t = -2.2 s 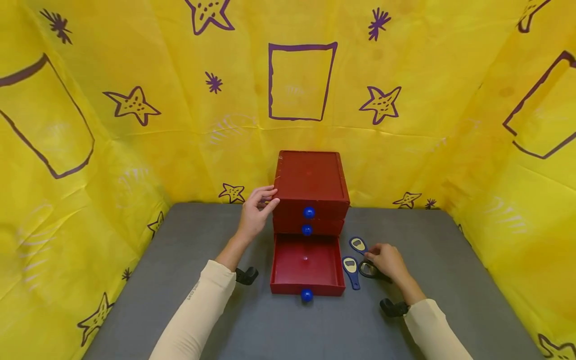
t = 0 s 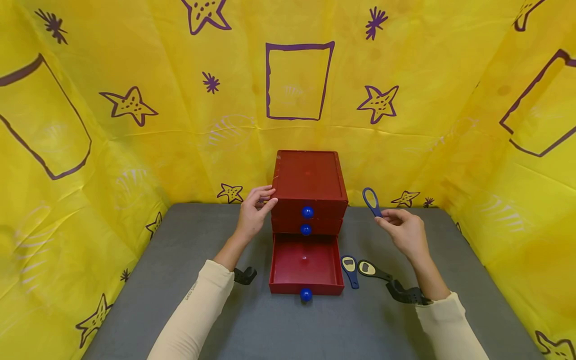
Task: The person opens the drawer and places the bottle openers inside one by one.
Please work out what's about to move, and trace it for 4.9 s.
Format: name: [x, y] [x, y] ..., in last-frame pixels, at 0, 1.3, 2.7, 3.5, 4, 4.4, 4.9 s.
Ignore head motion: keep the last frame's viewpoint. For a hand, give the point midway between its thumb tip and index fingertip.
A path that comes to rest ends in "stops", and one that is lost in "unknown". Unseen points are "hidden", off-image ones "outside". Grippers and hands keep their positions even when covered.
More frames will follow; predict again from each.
blue bottle opener: [373, 204] [337, 209] [290, 257] [285, 269] stops
right hand: [378, 218] [344, 225] [295, 269] [293, 268] [311, 253] [336, 257] [358, 284]

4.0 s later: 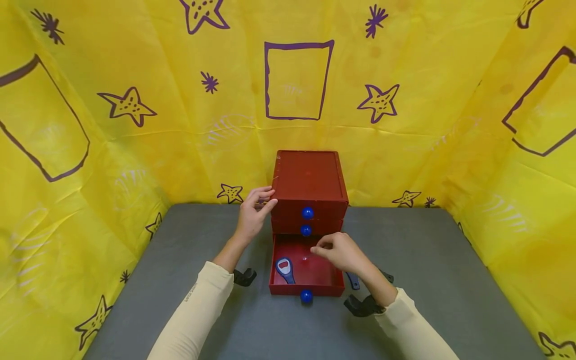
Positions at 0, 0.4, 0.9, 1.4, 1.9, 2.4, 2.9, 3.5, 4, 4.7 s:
blue bottle opener: [351, 274] [351, 274] [351, 274] [351, 274] [349, 269] [349, 270] [349, 271] [353, 263] [351, 257] [324, 255]
right hand: [311, 254] [336, 258] [359, 285] [355, 290] [353, 287] [356, 286] [358, 289] [360, 281] [357, 276] [333, 273]

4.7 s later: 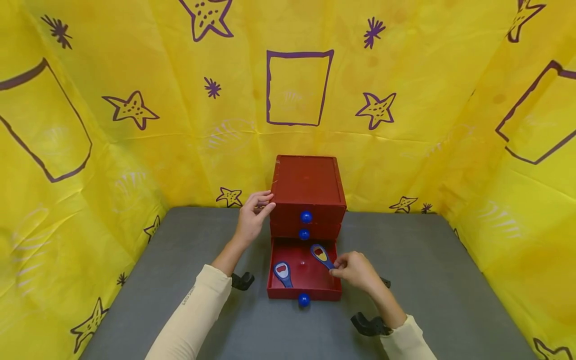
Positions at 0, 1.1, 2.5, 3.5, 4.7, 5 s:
blue bottle opener: [322, 257] [298, 261] stops
black bottle opener: [385, 282] [385, 282] [385, 282] [370, 274] stops
right hand: [331, 275] [303, 274] [360, 263] [382, 286] [375, 288] [375, 287]

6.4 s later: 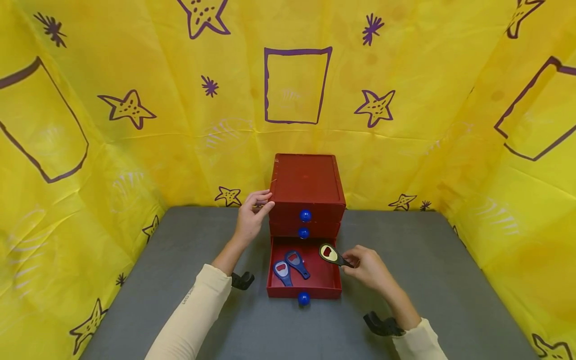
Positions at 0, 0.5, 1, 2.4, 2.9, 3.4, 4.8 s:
black bottle opener: [334, 257] [315, 255] [308, 254] [313, 259] stops
right hand: [341, 267] [322, 266] [313, 264] [313, 266] [310, 276] [308, 305] [297, 309]

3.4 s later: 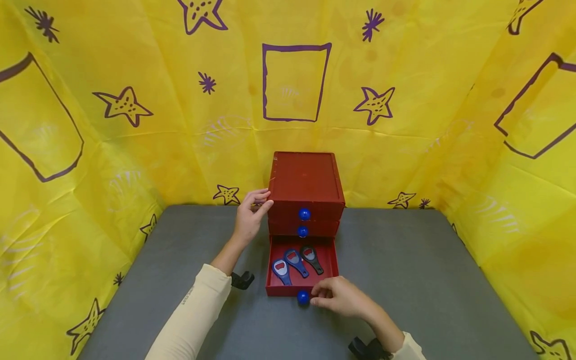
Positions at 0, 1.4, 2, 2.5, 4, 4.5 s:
blue bottle opener: [282, 271] [282, 271] [281, 269] [281, 258] hidden hidden
red drawer with blue knob: [303, 268] [303, 268] [302, 266] [301, 255] [302, 241] [302, 241]
right hand: [307, 304] [296, 308] [295, 305] [295, 290] [296, 253] [296, 254]

